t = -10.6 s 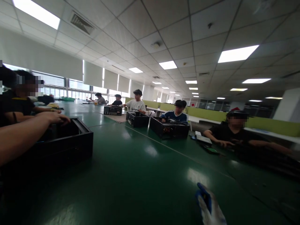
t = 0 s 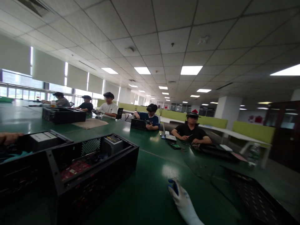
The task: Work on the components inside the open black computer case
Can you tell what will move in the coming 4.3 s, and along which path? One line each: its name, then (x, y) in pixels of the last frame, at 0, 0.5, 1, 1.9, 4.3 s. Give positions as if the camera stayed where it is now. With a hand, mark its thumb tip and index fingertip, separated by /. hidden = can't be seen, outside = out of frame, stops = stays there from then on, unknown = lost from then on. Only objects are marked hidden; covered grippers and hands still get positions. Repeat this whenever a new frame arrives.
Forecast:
open black computer case with round cooler: (139, 124) (139, 124) (139, 124) (140, 156) (67, 156)
right hand: (172, 195)/(169, 189) (174, 193)/(173, 185) (183, 197)/(176, 198) (184, 193)/(180, 183) (173, 187)/(172, 179)

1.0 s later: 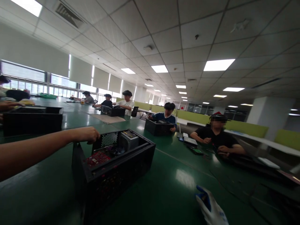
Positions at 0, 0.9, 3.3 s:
open black computer case with round cooler: (158, 128) (163, 156) (101, 145)
left hand: (113, 158)/(110, 150) (163, 153)/(154, 161) outside
right hand: (211, 212)/(200, 211) (213, 208)/(207, 194) (198, 198)/(196, 188)

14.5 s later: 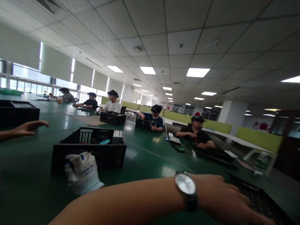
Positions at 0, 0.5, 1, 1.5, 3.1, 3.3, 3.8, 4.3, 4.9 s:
open black computer case with red circuit board: (144, 124) (144, 124) (144, 124) (142, 157) (130, 198) (130, 200) (81, 184) (81, 158) (81, 158)

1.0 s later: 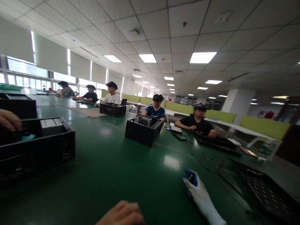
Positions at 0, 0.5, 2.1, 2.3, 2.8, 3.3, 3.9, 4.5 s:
open black computer case with red circuit board: (144, 131) (139, 143) (119, 182) (120, 185) (44, 166) (41, 133) stops
open black computer case with round cooler: (112, 109) (112, 109) (112, 109) (112, 109) (112, 109) (112, 109) (112, 109) (152, 161)
left hand: (141, 212)/(152, 202) (148, 140)/(141, 141) (94, 208)/(129, 169) (120, 190)/(137, 163) unknown
right hand: (187, 176)/(191, 172) (192, 181)/(191, 175) unknown

